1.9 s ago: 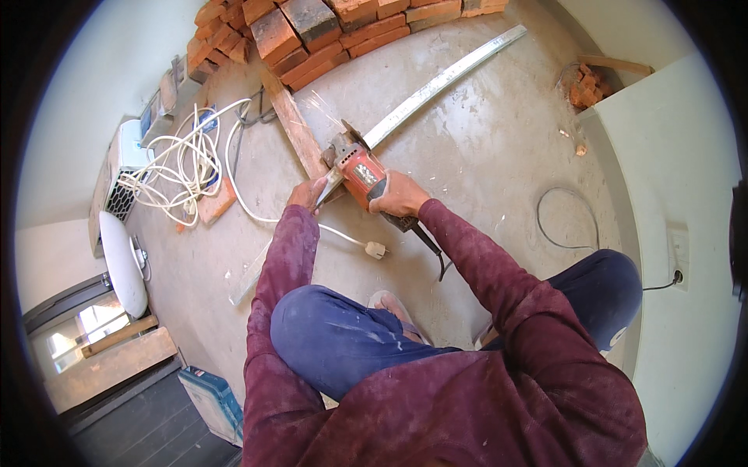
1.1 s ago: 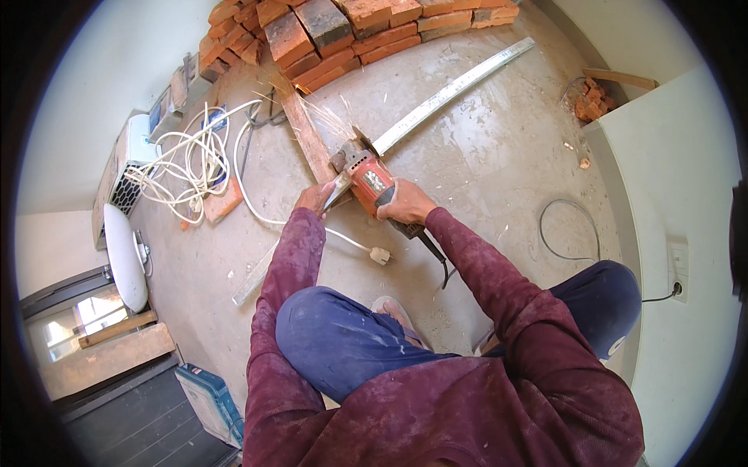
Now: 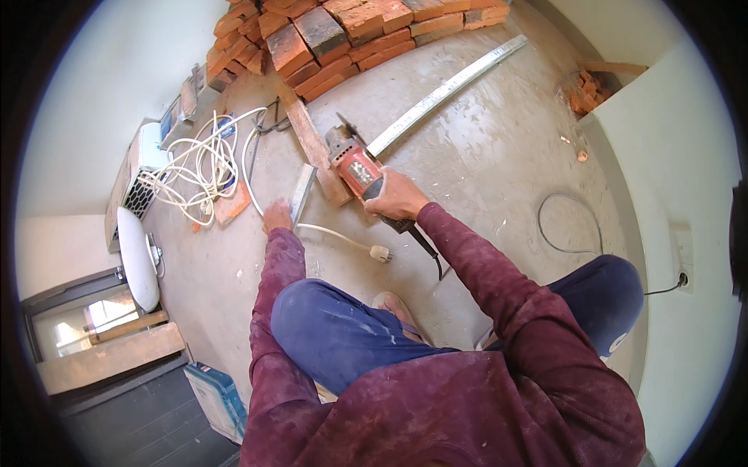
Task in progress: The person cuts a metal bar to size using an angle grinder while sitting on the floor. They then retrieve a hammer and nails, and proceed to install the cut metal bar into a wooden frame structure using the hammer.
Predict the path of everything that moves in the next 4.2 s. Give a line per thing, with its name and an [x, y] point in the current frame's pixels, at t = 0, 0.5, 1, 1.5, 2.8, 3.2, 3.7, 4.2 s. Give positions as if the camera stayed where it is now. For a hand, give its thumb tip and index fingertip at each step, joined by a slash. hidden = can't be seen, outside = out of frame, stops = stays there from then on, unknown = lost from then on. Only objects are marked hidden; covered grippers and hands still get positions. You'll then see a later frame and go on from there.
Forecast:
red angle grinder: [360, 173] [384, 121] [360, 113] [480, 40] [595, 197] stops
long metal bar: [442, 92] [442, 92] [442, 92] [442, 92] [451, 84] [450, 78] [447, 78] [432, 72]
short metal bar: [299, 201] [340, 119] stops
left hand: [281, 200]/[276, 202] [339, 138]/[401, 170] [345, 115]/[399, 148] [319, 170]/[319, 165] [385, 157]/[373, 127] [373, 152]/[365, 130] [365, 148]/[357, 127] [342, 140]/[331, 113]
right hand: [372, 204]/[382, 180] [383, 167]/[386, 146] [387, 166]/[402, 133] [488, 89]/[494, 58] [589, 228]/[608, 207] [589, 227]/[608, 208] [589, 225]/[608, 202] [596, 223]/[610, 198]

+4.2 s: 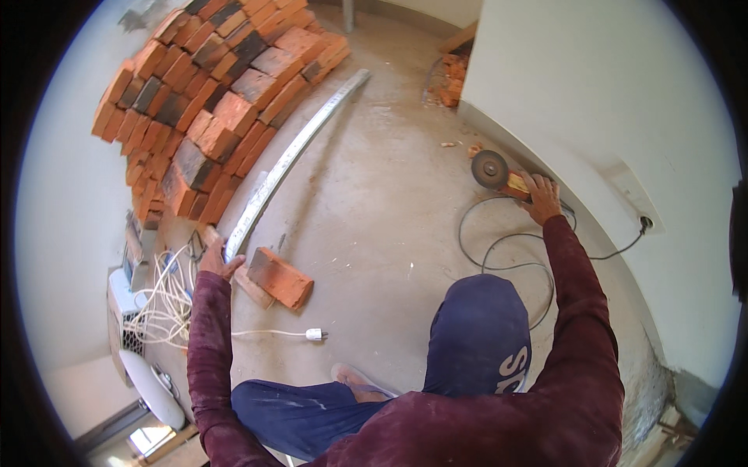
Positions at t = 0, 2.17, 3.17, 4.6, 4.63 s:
long metal bar: [288, 158] [214, 144] [126, 146] hidden hidden
black power plug with cord: [645, 223] [628, 216] [571, 301] hidden hidden
left hand: [241, 260]/[225, 240] [123, 197]/[114, 179] unknown
right hand: [522, 205]/[525, 172] [641, 226]/[638, 226] [554, 335]/[559, 318] unknown

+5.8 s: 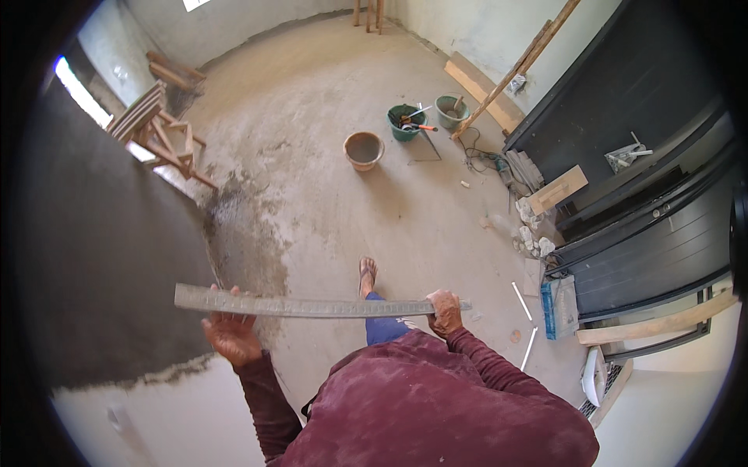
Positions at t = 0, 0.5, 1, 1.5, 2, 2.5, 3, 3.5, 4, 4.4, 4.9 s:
long metal bar: [321, 308] [192, 195] [230, 96] [291, 38] [344, 40] [342, 58] [330, 51] [274, 5] [167, 32] [169, 38] [183, 33]
steel try square with green handle: [417, 112] [417, 112] [417, 112] [417, 112] [417, 112] [418, 116] [411, 115] [347, 39] [252, 24] [185, 31] [187, 25]
left hand: [205, 316]/[212, 291] [129, 199]/[129, 199] [207, 91]/[205, 91] [275, 31]/[273, 30] [330, 24]/[326, 24] [328, 27]/[326, 29] [316, 29]/[310, 32] [259, 4]/[254, 5] [172, 30]/[159, 42] [182, 34]/[173, 38] [198, 28]/[192, 27]
right hand: [427, 310]/[426, 299] [375, 224]/[374, 218] [366, 180]/[371, 184] [362, 140]/[359, 143] [406, 124]/[407, 128] [419, 127]/[417, 132] [424, 132]/[423, 132] [353, 45]/[348, 46] [257, 27]/[258, 29] [195, 35]/[189, 35] [184, 48]/[179, 49]

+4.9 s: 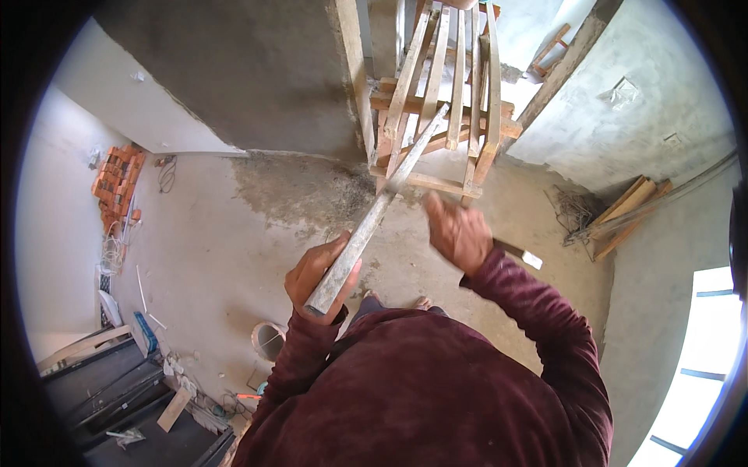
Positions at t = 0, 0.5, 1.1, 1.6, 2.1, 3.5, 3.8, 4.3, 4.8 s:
long metal bar: [376, 210] [388, 198] [407, 200] [436, 202] [415, 223] [386, 218] [379, 217] [389, 214] [381, 204]
steel try square with green handle: [497, 243] [486, 228] [507, 141] [540, 164] [529, 140] [523, 203] [515, 163] [442, 216] [469, 175]
left hand: [356, 261]/[344, 243] [366, 271]/[361, 255] [335, 324]/[303, 303] [387, 305]/[368, 291] [350, 337]/[330, 323] [290, 303]/[275, 295] [280, 292]/[266, 279] [301, 333]/[291, 319] [283, 324]/[262, 301]
right hand: [440, 213]/[435, 198] [444, 207]/[438, 193] [500, 162]/[498, 151] [508, 158]/[502, 148] [511, 149]/[502, 138] [491, 192]/[479, 175] [515, 177]/[512, 164] [470, 225]/[444, 207] [483, 190]/[472, 171]

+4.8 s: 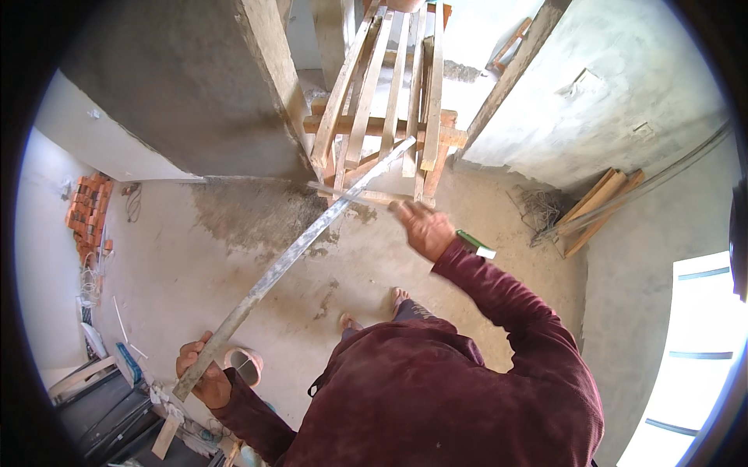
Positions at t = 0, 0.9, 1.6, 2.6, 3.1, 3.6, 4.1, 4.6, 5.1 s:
long metal bar: [292, 253] [299, 244] [168, 187] [341, 255] [361, 250] [361, 248] [365, 248] [362, 250] [369, 240]
steel try square with green handle: [392, 207] [451, 193] [333, 110] [385, 231] [452, 217] [441, 150] [451, 155] [500, 185] [462, 143]
left hand: [212, 374]/[193, 354] [208, 366]/[193, 345] [146, 268]/[109, 195] [334, 281]/[339, 253] [353, 287]/[353, 256] [351, 286]/[355, 257] [353, 287]/[356, 257] [353, 287]/[357, 260] [359, 294]/[356, 263]
right hand: [418, 216]/[404, 196] [430, 178]/[418, 167] [328, 182]/[343, 128] [412, 235]/[401, 224] [423, 212]/[407, 198] [434, 158]/[425, 152] [444, 163]/[431, 153] [466, 184]/[461, 179] [471, 156]/[464, 152]

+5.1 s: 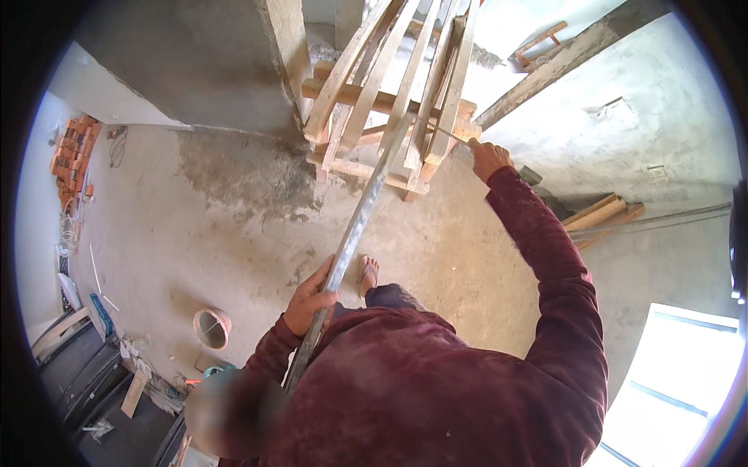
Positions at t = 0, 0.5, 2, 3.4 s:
long metal bar: [351, 239] [357, 237] [317, 230] [281, 223]
steel try square with green handle: [470, 144] [466, 149] [441, 138] [439, 166]
left hand: [334, 299]/[333, 260] [346, 306]/[331, 259] [295, 278]/[316, 261] [257, 260]/[273, 233]
right hand: [476, 160]/[469, 153] [471, 157]/[460, 148] [412, 131]/[405, 123] [403, 145]/[400, 141]

